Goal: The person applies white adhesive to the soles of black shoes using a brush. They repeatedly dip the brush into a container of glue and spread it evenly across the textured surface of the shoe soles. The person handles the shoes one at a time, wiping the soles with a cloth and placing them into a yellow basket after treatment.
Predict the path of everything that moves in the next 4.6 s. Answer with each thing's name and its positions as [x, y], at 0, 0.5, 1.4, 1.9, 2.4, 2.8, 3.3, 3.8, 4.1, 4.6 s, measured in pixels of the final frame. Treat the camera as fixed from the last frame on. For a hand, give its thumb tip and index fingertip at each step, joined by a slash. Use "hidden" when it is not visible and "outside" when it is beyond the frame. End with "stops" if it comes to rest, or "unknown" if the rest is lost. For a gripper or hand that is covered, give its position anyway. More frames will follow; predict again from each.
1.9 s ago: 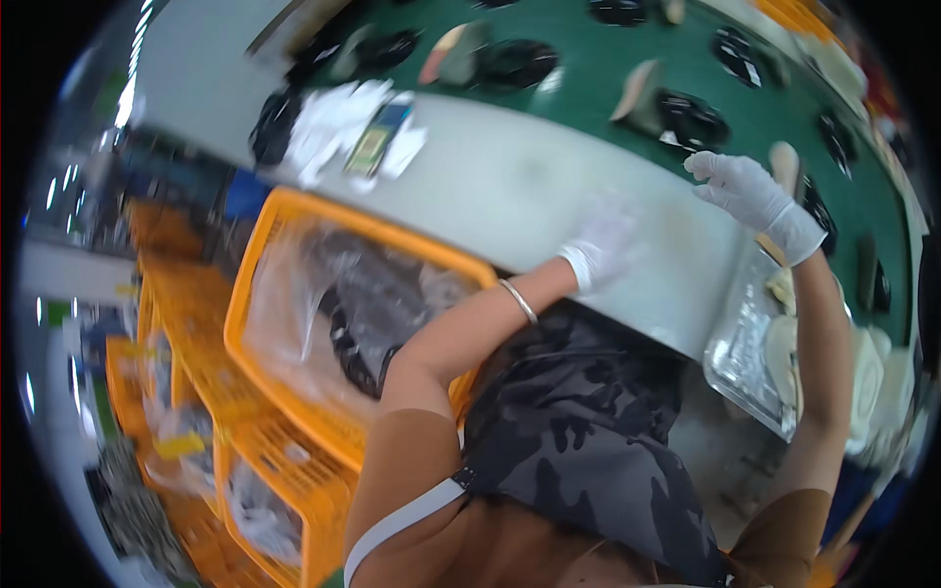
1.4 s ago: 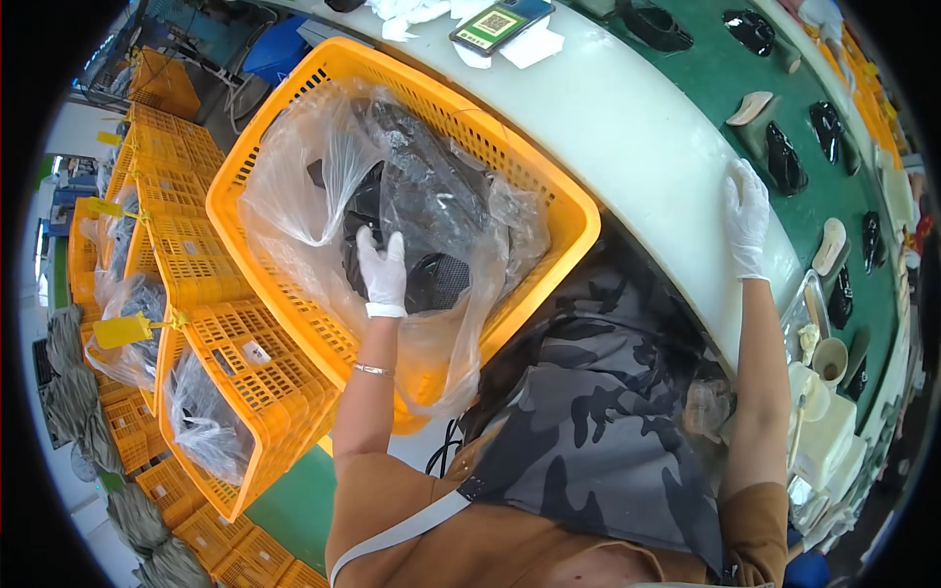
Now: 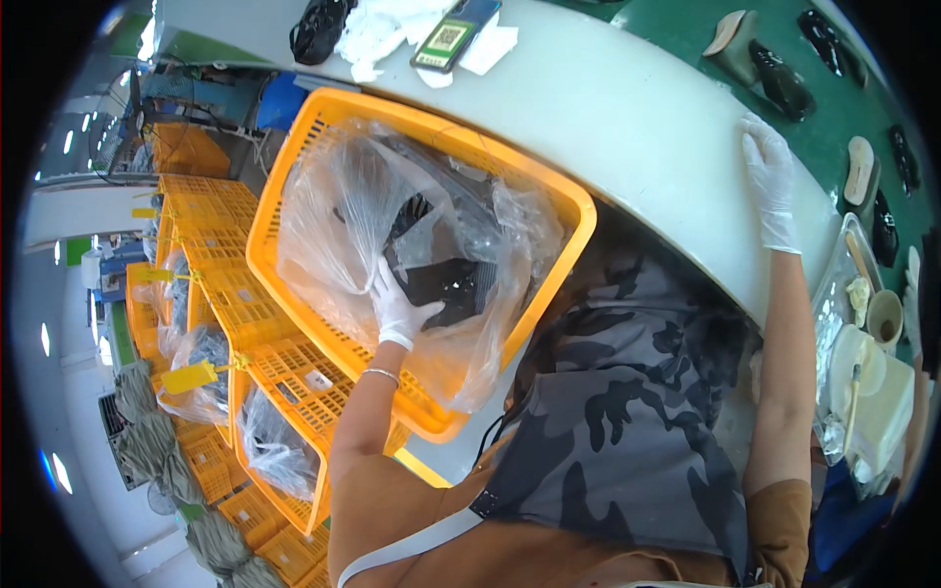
stack of glossy black shoe uppers: [404, 250] [400, 255] [423, 261] [427, 255] [389, 251] [412, 25] [620, 94] stops
black shoe upper with mesh lining: hidden hidden hidden hidden hidden [476, 316] [476, 316] [447, 282] [468, 274] [464, 263]
left hand: [437, 305]/[378, 257] [426, 300]/[370, 262] [427, 298]/[379, 249] [433, 288]/[401, 252] [391, 282]/[346, 251] [444, 90]/[307, 53] [551, 164]/[536, 114] [428, 286]/[410, 265] [455, 285]/[438, 243] [398, 260]/[403, 236]
right hand: [748, 138]/[747, 124] [740, 137]/[739, 128] [731, 137]/[731, 132] [726, 134]/[725, 128] [732, 140]/[733, 136] [743, 148]/[742, 142] [745, 150]/[746, 143] [741, 148]/[746, 135] [744, 148]/[746, 137] [767, 148]/[765, 137]

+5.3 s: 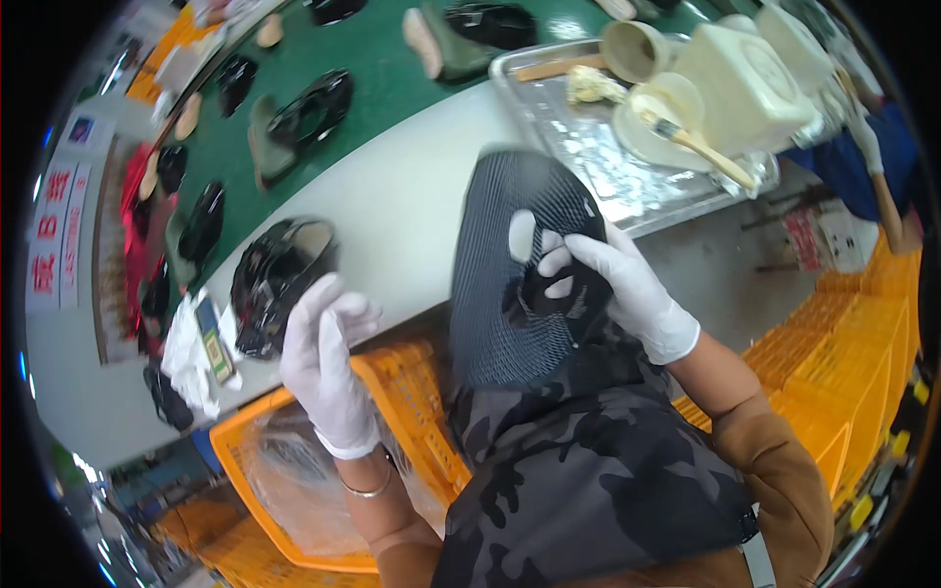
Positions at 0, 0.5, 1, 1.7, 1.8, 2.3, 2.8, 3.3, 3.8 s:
black shoe upper with mesh lining: [526, 265] [512, 217] [529, 188] [547, 221] [559, 219] [595, 256] [609, 274] [614, 264] [605, 251]
wooden-handled glue brush: [698, 148] [698, 148] [698, 148] [692, 113] [697, 113] [744, 92] [724, 110] [741, 104] [718, 100]
left hand: [352, 315]/[341, 278] [515, 267]/[471, 224] [489, 245]/[493, 208] [524, 266]/[508, 218] [536, 261]/[533, 213] [553, 294]/[563, 253] [585, 288]/[601, 254] [584, 277]/[583, 253] [571, 281]/[567, 234]
right hand: [565, 238]/[547, 225] [551, 297]/[524, 272] [698, 211]/[694, 189] [689, 121]/[680, 103] [700, 123]/[692, 105] [749, 82]/[727, 65] [712, 114]/[706, 103] [742, 84]/[722, 79] [723, 73]/[707, 70]

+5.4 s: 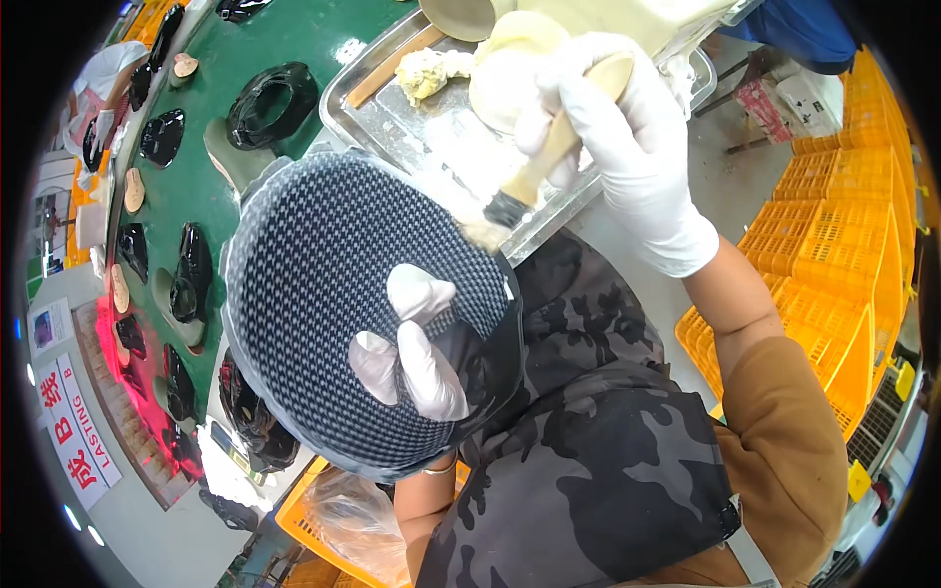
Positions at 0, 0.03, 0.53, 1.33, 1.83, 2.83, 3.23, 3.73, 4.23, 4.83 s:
black shoe upper with mesh lining: [370, 312] [374, 311] [412, 287] [441, 266] [446, 279] [409, 236] [325, 215] [341, 213] [315, 236] [315, 236]
wooden-handled glue brush: [547, 154] [554, 159] [566, 166] [592, 194] [643, 205] [587, 91] [669, 103] [600, 167] [564, 130] [608, 139]
left hand: [404, 327]/[376, 307] [402, 324]/[375, 304] [409, 289]/[400, 242] [387, 265]/[354, 224] [419, 268]/[343, 244] [393, 264]/[352, 224] [320, 246]/[301, 225] [349, 298]/[310, 273] [271, 428]/[239, 414] outside
right hand: [571, 76]/[552, 66] [574, 87]/[554, 77] [566, 113]/[556, 76] [563, 196]/[557, 139] [636, 207]/[647, 134] [591, 68]/[597, 29] [668, 87]/[679, 66] [606, 149]/[609, 133] [590, 93]/[592, 80] [620, 117]/[628, 105]

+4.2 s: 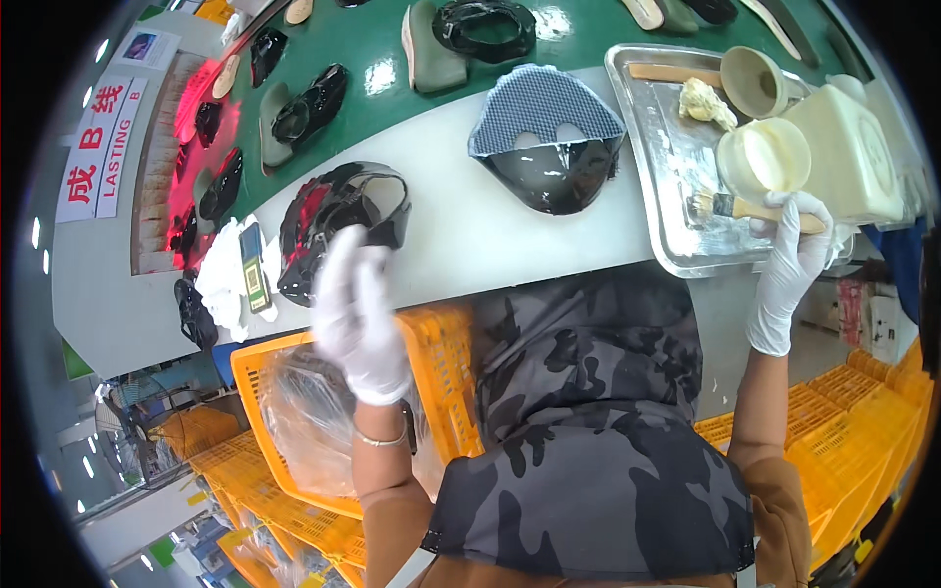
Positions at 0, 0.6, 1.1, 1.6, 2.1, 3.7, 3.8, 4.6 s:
black shoe upper with mesh lining: hidden hidden hidden [316, 262] [349, 227] [651, 316] [648, 315] [631, 294]
wooden-handled glue brush: [753, 212] [779, 239] [766, 228] [761, 225] [789, 207] [769, 211] [781, 201] [819, 212]
left hand: [371, 266]/[346, 232] outside outside [266, 243]/[245, 213] [332, 207]/[339, 202] [632, 287]/[655, 281] [632, 285]/[654, 277] [608, 298]/[630, 259]
right hand: [784, 201]/[789, 195] [794, 231]/[801, 227] [793, 223]/[801, 218] [804, 225]/[808, 217] [822, 216]/[833, 206] [755, 203]/[759, 170] [762, 204]/[767, 173] [828, 191]/[817, 174]

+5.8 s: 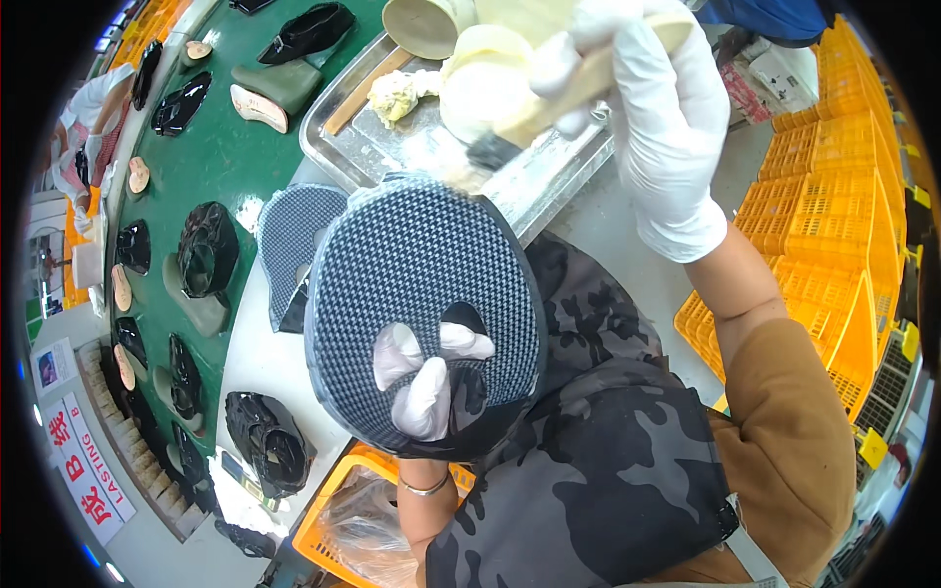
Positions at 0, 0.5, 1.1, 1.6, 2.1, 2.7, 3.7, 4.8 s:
black shoe upper with mesh lining: [425, 316] [392, 315] [377, 322] [353, 340] [356, 357] [373, 349] [351, 368] [329, 368]
wooden-handled glue brush: [556, 103] [553, 123] [510, 112] [536, 170] [518, 190] [570, 242] [510, 217] [584, 154]
left hand: [435, 367]/[411, 328] [414, 355]/[371, 330] [401, 354]/[357, 334] [424, 344]/[407, 329] [408, 341]/[382, 349] [393, 358]/[365, 371] [381, 357]/[363, 346] [343, 398]/[298, 372]
right hand: [615, 33]/[573, 27] [606, 35]/[576, 22] [556, 35]/[541, 24] [543, 121]/[543, 82] [509, 175]/[516, 135] [526, 235]/[523, 182] [495, 218]/[506, 160] [602, 102]/[574, 105]

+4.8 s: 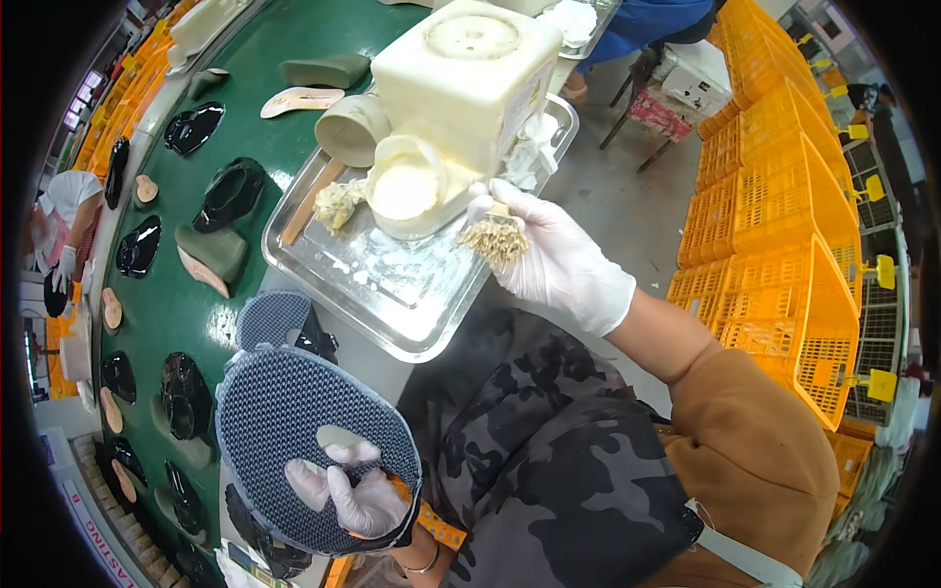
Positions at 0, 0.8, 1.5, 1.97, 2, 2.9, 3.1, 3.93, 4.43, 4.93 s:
black shoe upper with mesh lining: [285, 323] [285, 323] [285, 323] [285, 323] [285, 323] [229, 114] [275, 37] [325, 59] [291, 80] [246, 123]
black shoe upper with mesh lining: [316, 448] [267, 495] [262, 470] [259, 490] [259, 492] [240, 407] [239, 404] [264, 410] [253, 401] [246, 401]
wooden-handled glue brush: [497, 228] [457, 179] [448, 188] stops
left hand: [331, 473]/[289, 455] [288, 512]/[254, 506] [285, 488]/[256, 478] [280, 498]/[258, 491] [284, 495]/[262, 492] [244, 420]/[224, 402] [242, 422]/[224, 401] [263, 433]/[248, 414] [254, 420]/[236, 400] [245, 416]/[225, 398]
right hand: [501, 179]/[478, 188] [503, 163]/[494, 154] [523, 159]/[517, 142] [424, 355]/[399, 339] [403, 372]/[381, 356] [238, 80]/[245, 96] [267, 23]/[286, 29] [350, 58]/[353, 48] [291, 82]/[297, 81] [383, 37]/[373, 24]

